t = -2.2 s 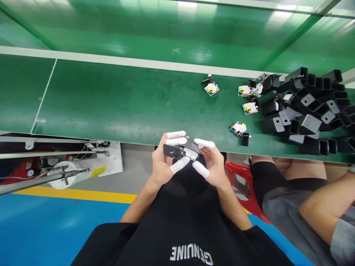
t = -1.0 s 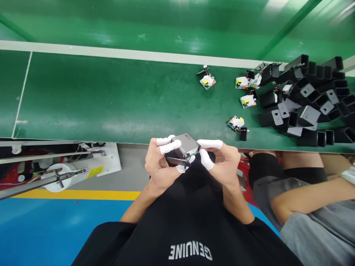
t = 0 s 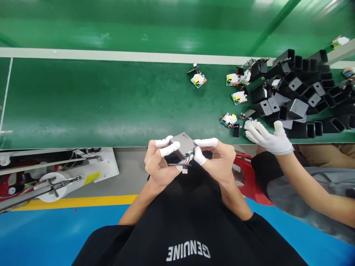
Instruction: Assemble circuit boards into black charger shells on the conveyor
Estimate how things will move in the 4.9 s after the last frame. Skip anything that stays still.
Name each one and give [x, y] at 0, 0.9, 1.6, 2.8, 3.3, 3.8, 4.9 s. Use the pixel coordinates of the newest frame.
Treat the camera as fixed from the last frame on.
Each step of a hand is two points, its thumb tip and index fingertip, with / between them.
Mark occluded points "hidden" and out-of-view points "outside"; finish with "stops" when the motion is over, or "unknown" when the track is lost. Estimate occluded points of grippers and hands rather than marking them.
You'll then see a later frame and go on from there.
black charger shell with circuit board and end cap: [184, 146] [187, 145] [199, 146] [190, 150] [188, 152] [189, 157] [205, 175]
left hand: [187, 154]/[177, 146] [189, 153]/[181, 143] [201, 159]/[192, 141] unknown
right hand: [197, 149]/[194, 144] [199, 149]/[197, 144] [200, 164]/[205, 135] [193, 170]/[194, 142] [191, 172]/[198, 151] [192, 177]/[201, 155] [207, 174]/[224, 167]

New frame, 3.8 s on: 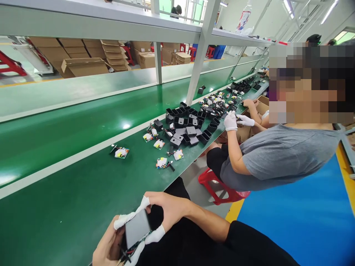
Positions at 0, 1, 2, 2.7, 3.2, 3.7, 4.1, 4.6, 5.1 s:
black charger shell with circuit board and end cap: [137, 229] [136, 240] [124, 214] [130, 247] [112, 235] [117, 216] [120, 207] stops
right hand: [150, 248]/[150, 214] [145, 234]/[132, 223] [132, 218]/[136, 209] [139, 265]/[135, 228] [131, 221]/[140, 219] [132, 209]/[136, 208] [132, 205]/[132, 205] [134, 206]/[136, 204] [136, 205]/[136, 204]

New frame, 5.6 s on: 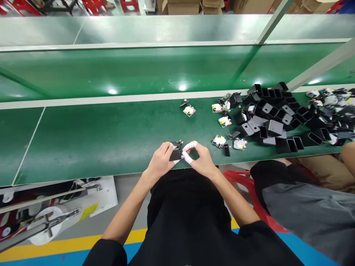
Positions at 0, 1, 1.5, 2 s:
black charger shell with circuit board and end cap: [176, 154] [177, 155] [173, 148] [160, 144]
left hand: [172, 155]/[174, 154] [174, 155]/[176, 153] [183, 154]/[174, 145] [170, 145]/[161, 135]

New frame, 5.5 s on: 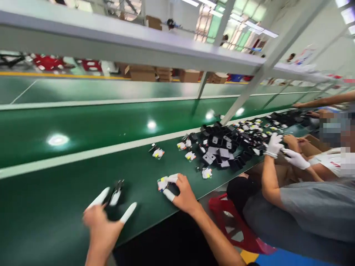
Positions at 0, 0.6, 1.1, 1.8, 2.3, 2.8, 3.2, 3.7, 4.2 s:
black charger shell with circuit board and end cap: [115, 201] [126, 215] [86, 204] [128, 208] [120, 212] [113, 220] [119, 216] [122, 213] [125, 214]
white and yellow circuit board with wired end cap: [164, 184] [157, 190] [163, 185] stops
left hand: [133, 203]/[114, 190] [134, 213]/[130, 201] [106, 198]/[92, 198] [127, 211]/[126, 209] [122, 218]/[116, 215] [117, 226]/[122, 217] [122, 222]/[115, 218] [123, 222]/[118, 216] [127, 220]/[123, 215]
right hand: [166, 192]/[165, 182] [155, 205]/[149, 198] [149, 212]/[145, 210] [136, 200]/[139, 204] [124, 207]/[123, 219] [118, 216]/[117, 224] [122, 213]/[125, 221] [125, 213]/[132, 218] [129, 211]/[137, 217]

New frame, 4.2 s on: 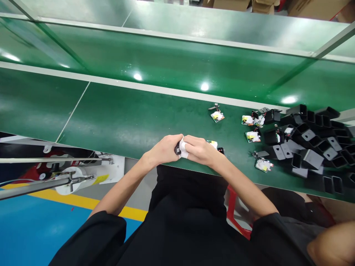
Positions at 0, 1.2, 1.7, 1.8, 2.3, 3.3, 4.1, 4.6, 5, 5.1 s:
left hand: [177, 152]/[176, 148] [175, 154]/[174, 148] [176, 154]/[176, 148] [176, 155]/[176, 149] [175, 155]/[176, 151] [176, 153]/[176, 149] [184, 159]/[178, 152] [184, 161]/[181, 150] [184, 155]/[180, 148] [184, 154]/[180, 147]
right hand: [183, 148]/[187, 156] [181, 149]/[183, 158] [183, 150]/[186, 158] [184, 150]/[187, 158] [184, 149]/[186, 155] [183, 148]/[183, 154] [184, 154]/[175, 154] unknown

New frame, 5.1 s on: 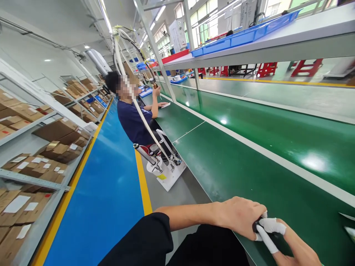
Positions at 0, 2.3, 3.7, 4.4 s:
black charger shell with circuit board and end cap: [257, 226] [247, 219] [243, 180] [243, 180]
left hand: [264, 237]/[261, 221] [243, 211]/[249, 208] outside unknown
right hand: [271, 236]/[265, 225] [244, 231]/[257, 226] unknown

